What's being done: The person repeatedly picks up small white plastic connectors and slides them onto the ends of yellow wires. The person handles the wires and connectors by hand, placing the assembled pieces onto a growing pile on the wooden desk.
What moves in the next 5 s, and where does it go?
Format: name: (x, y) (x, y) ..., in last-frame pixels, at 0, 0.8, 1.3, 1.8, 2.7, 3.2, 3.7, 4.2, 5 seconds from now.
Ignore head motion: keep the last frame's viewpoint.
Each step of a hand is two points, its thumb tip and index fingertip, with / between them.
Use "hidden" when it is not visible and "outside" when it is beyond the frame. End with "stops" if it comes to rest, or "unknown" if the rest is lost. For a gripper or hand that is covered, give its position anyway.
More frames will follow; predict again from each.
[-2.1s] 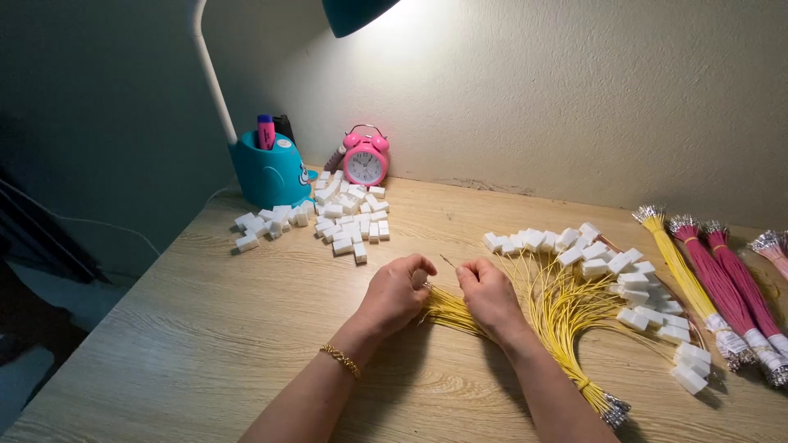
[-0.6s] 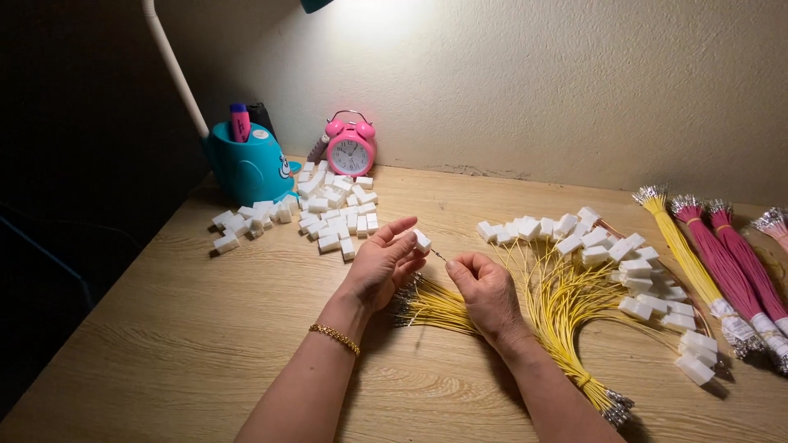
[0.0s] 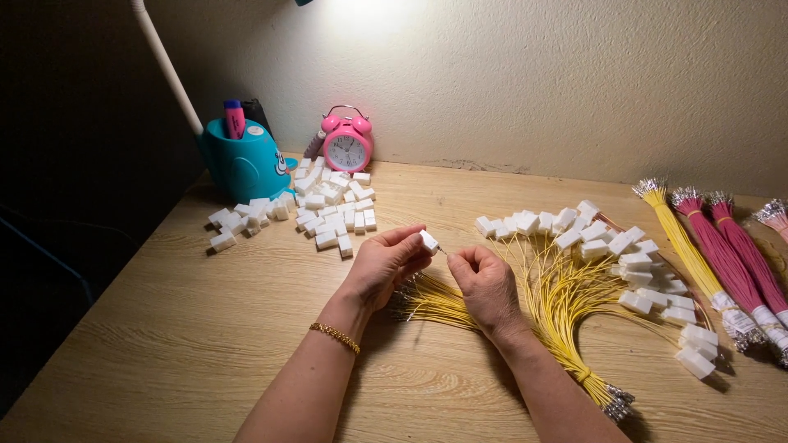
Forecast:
small white plastic connector: (428, 241) (438, 245) (441, 249) (440, 249) (439, 250) (490, 214) (497, 225) stops
small white plastic connector: (369, 219) (369, 219) (369, 219) (369, 219) (369, 219) hidden hidden hidden (407, 243)
single yellow wire: (447, 255) (449, 254) (449, 255) (449, 255) (447, 255) (500, 226) hidden hidden hidden
single yellow wire: hidden hidden hidden hidden hidden hidden (432, 272) (431, 275) (446, 248)
left hand: (423, 233)/(424, 226) (433, 238)/(428, 233) (439, 243)/(432, 238) (439, 244)/(433, 238) (438, 242)/(430, 237) (405, 222)/(406, 213) (384, 244)/(375, 222) (395, 249)/(386, 243) (423, 241)/(427, 227)
right hand: (450, 258)/(451, 265) (452, 257)/(455, 264) (453, 258)/(451, 264) (453, 257)/(451, 264) (451, 258)/(451, 262) (502, 230)/(502, 233) (439, 273)/(442, 274) (438, 280)/(444, 287) (455, 252)/(456, 251)

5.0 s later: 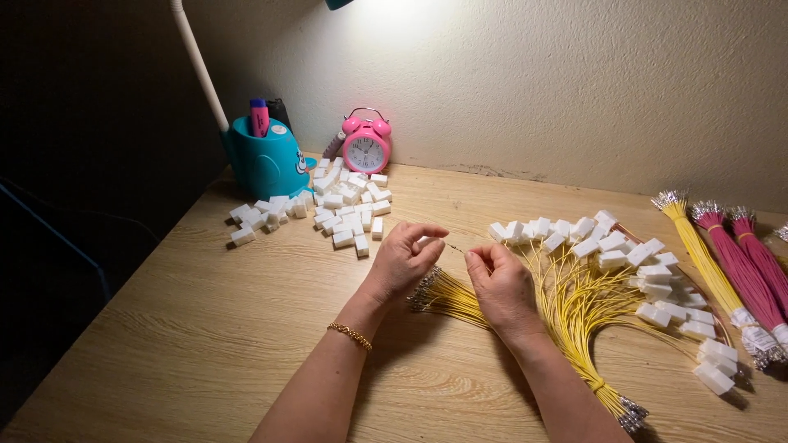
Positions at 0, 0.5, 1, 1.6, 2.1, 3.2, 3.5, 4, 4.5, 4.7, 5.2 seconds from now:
small white plastic connector: (422, 245) (430, 230) (426, 228) (431, 232) (436, 236) (441, 242) (447, 246) (451, 252) stops
left hand: (438, 243)/(443, 230) (429, 238)/(433, 218) (425, 236)/(425, 214) (426, 226)/(424, 221) (429, 237)/(434, 218) (437, 241)/(442, 225) (442, 245)/(448, 226) (444, 248)/(454, 236) stops

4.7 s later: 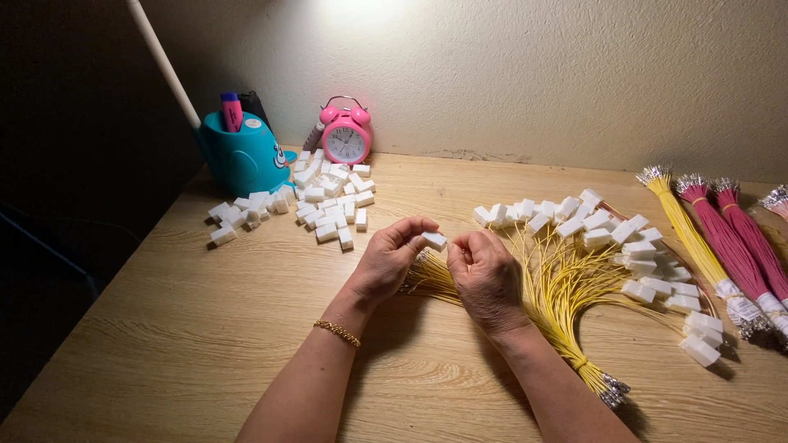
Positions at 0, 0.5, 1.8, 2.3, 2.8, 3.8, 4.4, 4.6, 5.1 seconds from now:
small white plastic connector: (433, 240) (435, 243) (492, 215) (492, 215) (492, 215) hidden hidden hidden hidden
small white plastic connector: (361, 219) (361, 219) (361, 219) (361, 219) (361, 219) hidden hidden (407, 215) (423, 225)
single yellow wire: hidden hidden (439, 262) (440, 252) (439, 250) (455, 240) (452, 243) (457, 241) (456, 237)
left hand: (428, 238)/(438, 226) (430, 240)/(439, 228) (414, 244)/(427, 218) (421, 239)/(431, 224) (423, 240)/(428, 236) (376, 231)/(362, 216) (379, 226)/(382, 211) (412, 215)/(418, 196) (420, 225)/(421, 212)
right hand: (452, 245)/(456, 248) (453, 247)/(456, 250) (446, 267)/(454, 271) (451, 258)/(456, 268) (449, 260)/(454, 264) (458, 247)/(459, 250) (456, 248)/(457, 248) (460, 242)/(462, 243) (460, 243)/(462, 249)

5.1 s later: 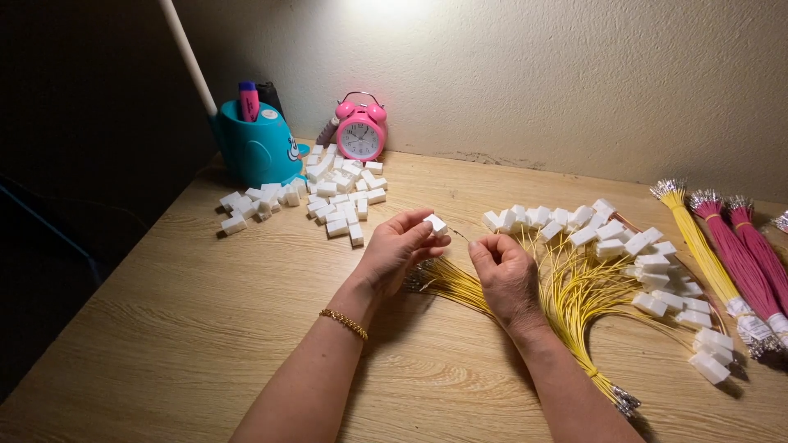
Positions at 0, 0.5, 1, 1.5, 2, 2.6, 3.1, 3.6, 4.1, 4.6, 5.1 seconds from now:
small white plastic connector: (436, 225) (431, 227) (433, 226) (437, 225) (435, 223) (436, 227) (433, 228) (427, 221) (435, 223) (443, 229) (449, 236)
left hand: (432, 226)/(434, 212) (428, 229)/(430, 210) (426, 226)/(431, 210) (425, 224)/(430, 213) (427, 226)/(429, 212) (431, 236)/(431, 217) (434, 229)/(425, 206) (435, 233)/(431, 204) (436, 225)/(433, 210) (443, 235)/(444, 216) (444, 243)/(447, 223)

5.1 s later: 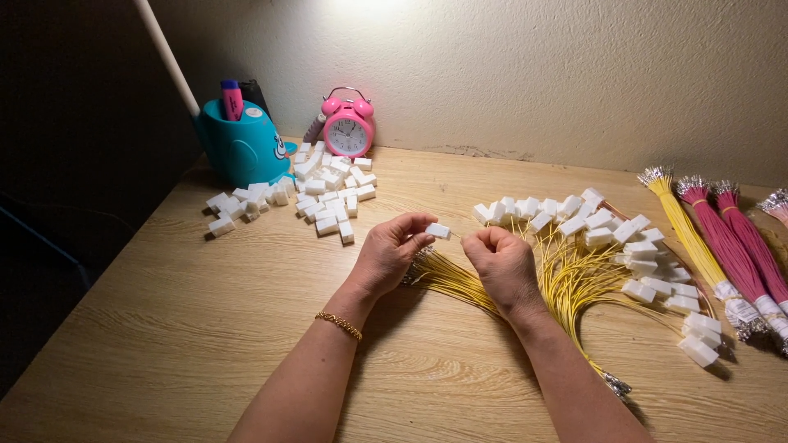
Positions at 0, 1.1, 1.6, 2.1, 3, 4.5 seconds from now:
small white plastic connector: (438, 230) (449, 237) (449, 240) (452, 238) (445, 234) (509, 202)
left hand: (434, 238)/(436, 217) (443, 244)/(443, 233) (444, 244)/(446, 234) (446, 246)/(446, 240) (441, 241)/(441, 231) (417, 245)/(427, 228)
right hand: (465, 244)/(466, 250) (462, 236)/(461, 250) (464, 239)/(463, 252) (468, 240)/(466, 250) (464, 236)/(464, 248) (453, 254)/(458, 260)

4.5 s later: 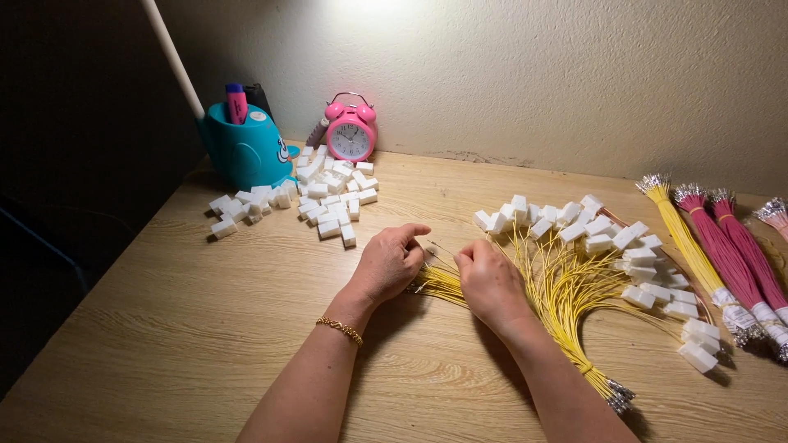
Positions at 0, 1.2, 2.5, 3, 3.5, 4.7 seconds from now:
small white plastic connector: (348, 235) (348, 235) hidden (411, 219) (427, 235) (420, 222)
single yellow wire: (448, 252) (446, 249) (444, 265) (441, 267) (457, 241) (459, 236)
left hand: (419, 249)/(428, 232) (431, 244)/(434, 241) (365, 240)/(352, 234) (418, 225)/(407, 206) (427, 250)/(430, 225) (418, 227)/(419, 204)
right hand: (454, 258)/(459, 264) (455, 252)/(458, 252) (440, 265)/(439, 276) (444, 269)/(440, 276) (460, 246)/(460, 243) (462, 237)/(463, 240)

